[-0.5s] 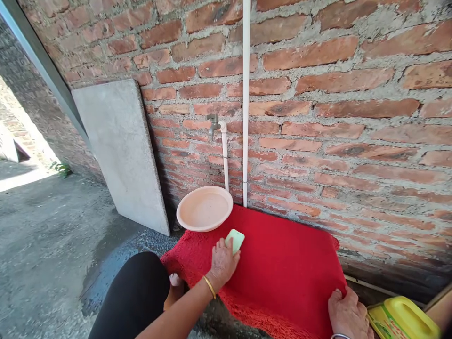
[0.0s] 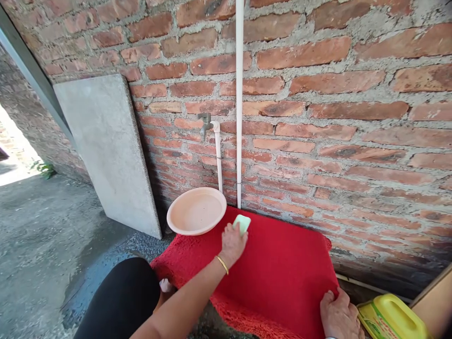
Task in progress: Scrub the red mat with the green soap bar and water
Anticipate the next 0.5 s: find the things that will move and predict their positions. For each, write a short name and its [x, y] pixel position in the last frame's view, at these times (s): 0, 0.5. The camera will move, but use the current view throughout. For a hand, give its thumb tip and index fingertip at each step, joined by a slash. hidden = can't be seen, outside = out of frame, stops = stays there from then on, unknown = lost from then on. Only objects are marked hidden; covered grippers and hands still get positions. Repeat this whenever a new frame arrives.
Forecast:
green soap bar: [241, 225] [269, 238]
left hand: [244, 233]/[238, 224] [272, 247]/[264, 234]

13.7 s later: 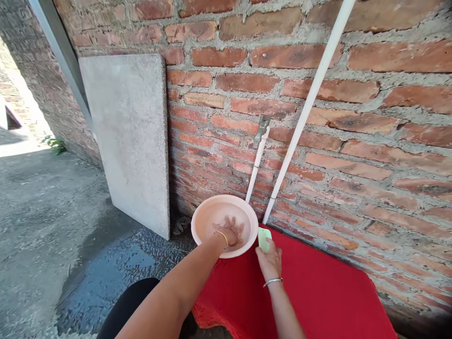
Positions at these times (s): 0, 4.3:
green soap bar: [264, 240] [353, 313]
right hand: [260, 246]/[267, 238] [330, 314]/[333, 308]

